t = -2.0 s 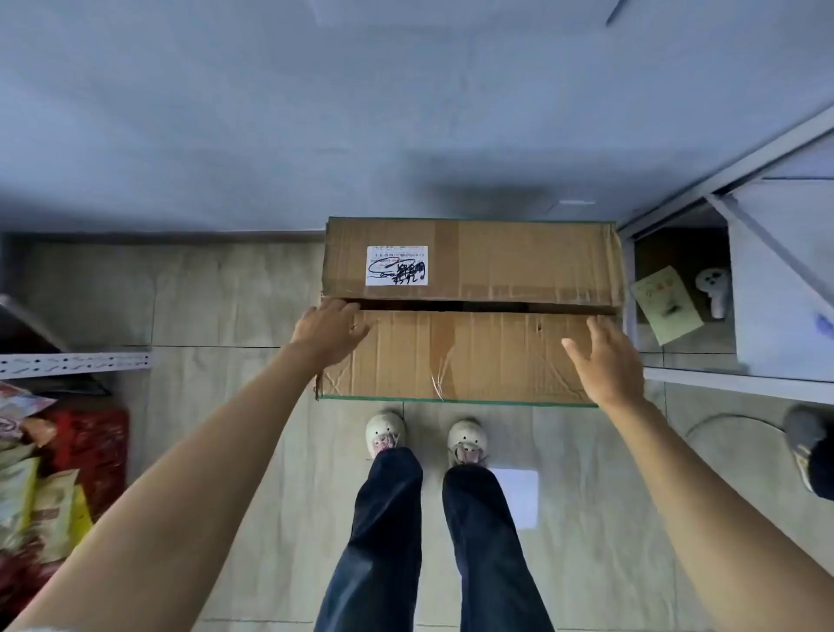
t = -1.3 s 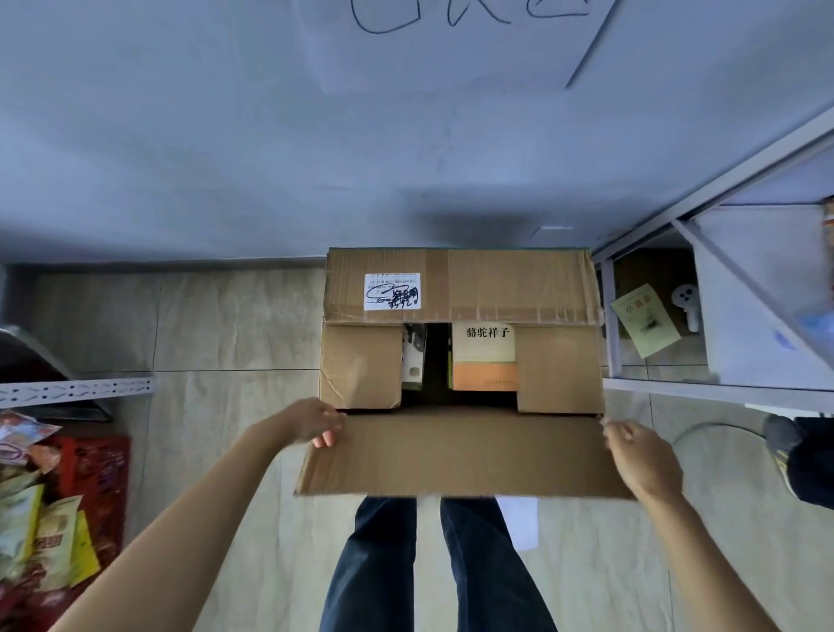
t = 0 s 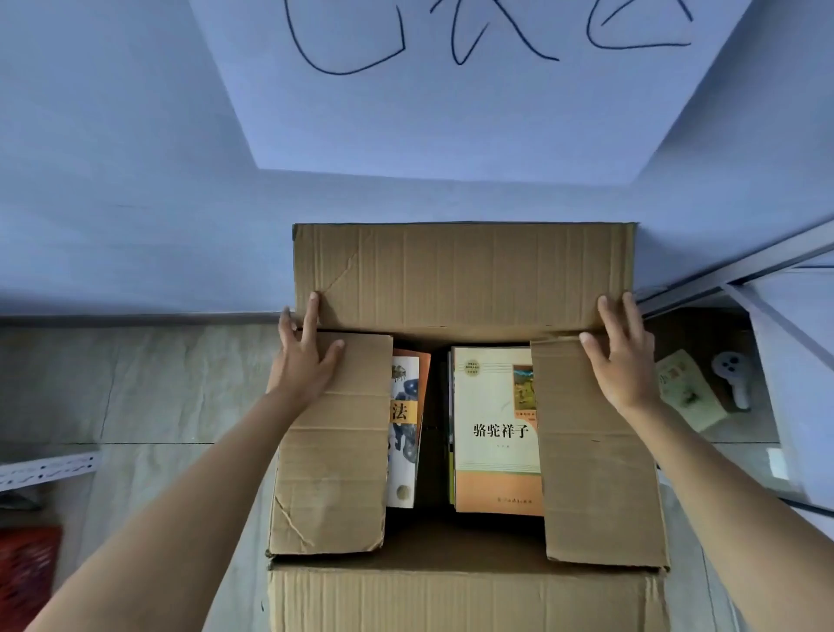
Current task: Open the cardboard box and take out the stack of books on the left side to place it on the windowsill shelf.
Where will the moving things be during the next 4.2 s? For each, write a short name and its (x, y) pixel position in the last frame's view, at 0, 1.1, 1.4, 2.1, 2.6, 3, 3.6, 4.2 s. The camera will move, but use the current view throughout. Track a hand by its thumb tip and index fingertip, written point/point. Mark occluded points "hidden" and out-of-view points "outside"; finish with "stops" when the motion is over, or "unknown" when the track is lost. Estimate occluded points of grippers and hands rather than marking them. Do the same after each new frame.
brown cardboard box: (467, 437) (465, 448) (467, 450) (463, 453) (476, 455) stops
book stack with white illustrated cover (孙子兵法): (405, 427) (405, 427) (405, 427) (405, 427) (405, 427) (367, 425) (369, 428) (319, 479)
left hand: (341, 341)/(311, 294) (420, 429)/(359, 366) (386, 435)/(341, 367) (311, 447)/(270, 420) (352, 415)/(329, 380) (341, 378)/(353, 402) (359, 387)/(338, 398) (314, 394)/(345, 396)
right hand: (585, 337)/(604, 301) (492, 452)/(567, 393) (526, 463)/(592, 397) (613, 456)/(648, 441) (488, 441)/(509, 408) (400, 409)/(402, 404) (405, 412)/(411, 406) (382, 426)/(381, 398)

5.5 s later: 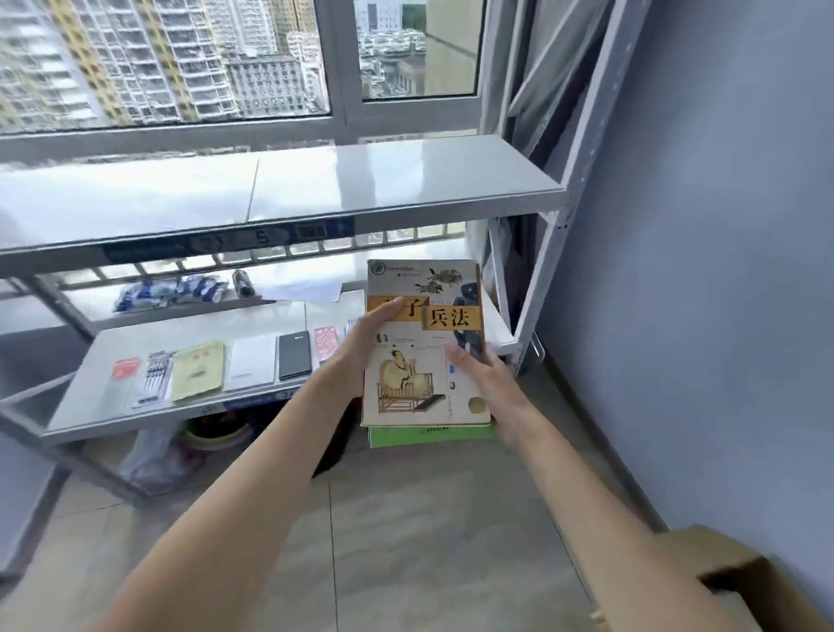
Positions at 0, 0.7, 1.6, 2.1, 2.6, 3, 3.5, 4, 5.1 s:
book stack with white illustrated cover (孙子兵法): (425, 349) (118, 241) outside outside outside outside outside outside outside
left hand: (406, 305)/(421, 325) (86, 207)/(126, 220) outside outside outside outside outside outside (55, 153)/(79, 151)
right hand: (444, 344)/(444, 338) (141, 232)/(154, 244) outside outside outside outside outside outside (82, 182)/(127, 172)

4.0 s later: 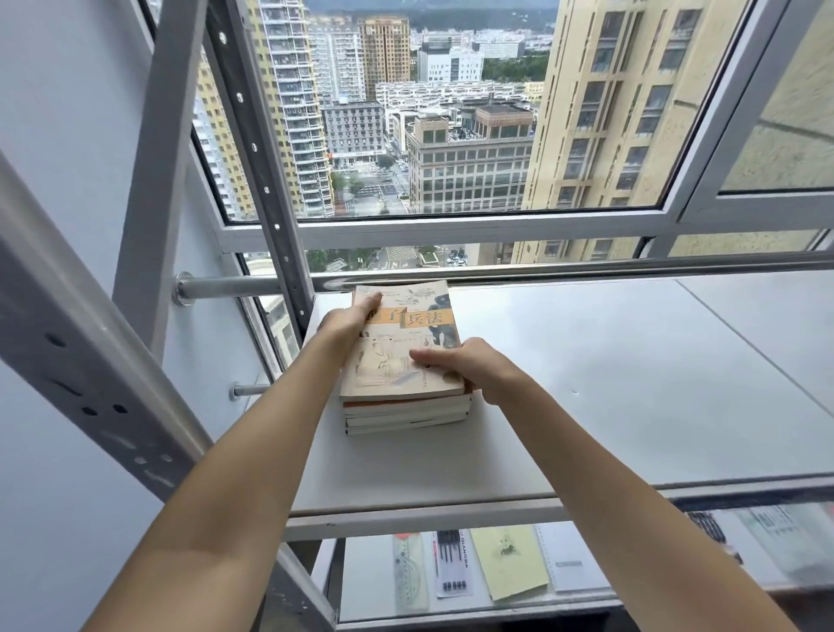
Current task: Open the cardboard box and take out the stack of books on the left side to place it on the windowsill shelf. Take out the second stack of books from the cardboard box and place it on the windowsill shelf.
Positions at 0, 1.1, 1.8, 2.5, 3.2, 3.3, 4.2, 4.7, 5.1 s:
left hand: (385, 293)/(378, 324) (641, 351)/(621, 330) outside unknown
right hand: (410, 356)/(423, 366) (679, 402)/(703, 372) outside unknown

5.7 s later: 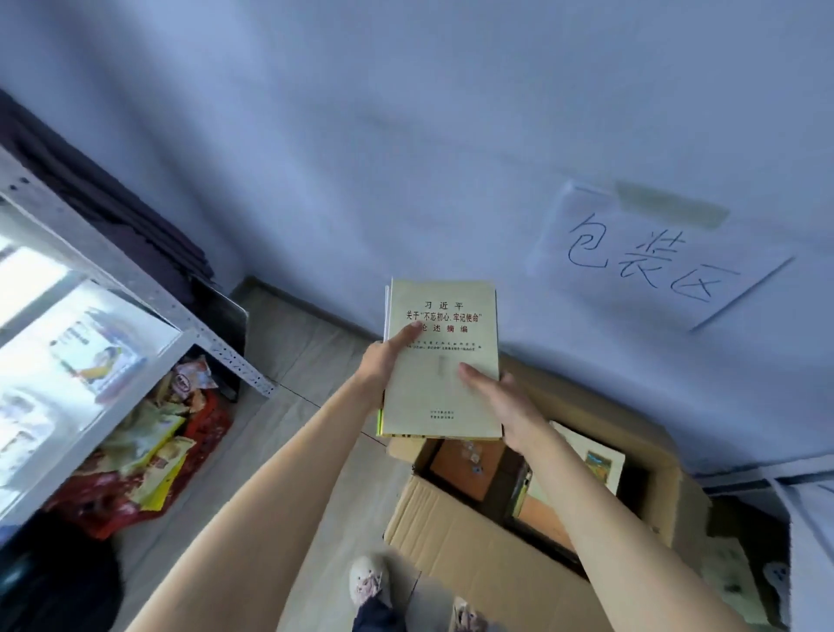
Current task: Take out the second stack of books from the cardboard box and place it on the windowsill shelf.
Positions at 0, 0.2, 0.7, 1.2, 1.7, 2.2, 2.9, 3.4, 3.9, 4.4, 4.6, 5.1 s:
book stack with plain cream cover and red title: (442, 358) (326, 342) outside hidden hidden hidden hidden hidden hidden hidden hidden hidden
left hand: (425, 329)/(427, 348) (298, 308)/(314, 330) outside unknown
right hand: (458, 371)/(460, 370) (346, 351)/(353, 351) outside unknown

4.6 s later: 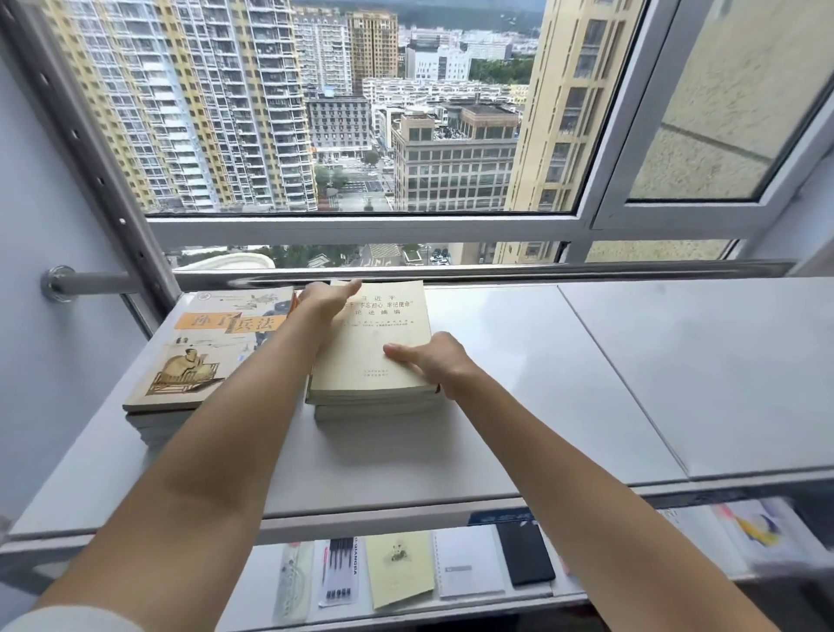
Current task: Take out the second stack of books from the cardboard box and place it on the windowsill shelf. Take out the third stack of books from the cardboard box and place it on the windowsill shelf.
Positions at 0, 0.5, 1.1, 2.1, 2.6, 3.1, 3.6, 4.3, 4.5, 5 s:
left hand: (363, 279)/(327, 298) (511, 300)/(488, 293) outside outside outside outside outside outside outside outside
right hand: (380, 349)/(403, 355) (584, 344)/(610, 337) outside unknown

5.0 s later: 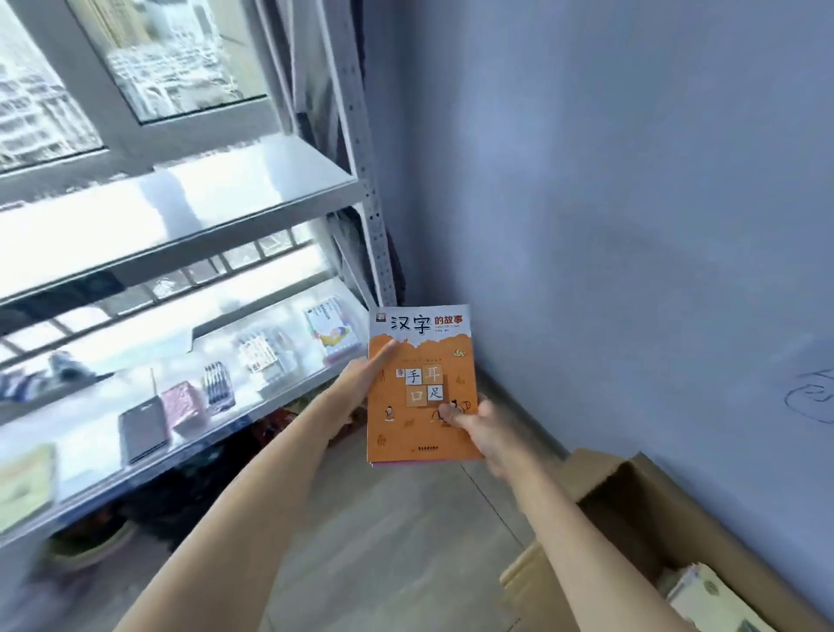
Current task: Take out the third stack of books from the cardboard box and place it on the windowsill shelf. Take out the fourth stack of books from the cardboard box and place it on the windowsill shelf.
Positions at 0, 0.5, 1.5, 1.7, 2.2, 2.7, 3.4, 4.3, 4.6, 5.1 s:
book stack with orange cover (汉字的故事): (422, 384) (108, 393) outside outside outside outside outside hidden hidden hidden
left hand: (398, 342)/(406, 370) (59, 354)/(102, 371) outside outside outside outside outside (254, 264)/(244, 271) (406, 320)/(386, 320) (627, 505)/(592, 495)
right hand: (436, 404)/(446, 398) (120, 409)/(155, 391) outside outside outside outside outside (296, 307)/(335, 295) (437, 374)/(478, 382) (685, 619)/outside

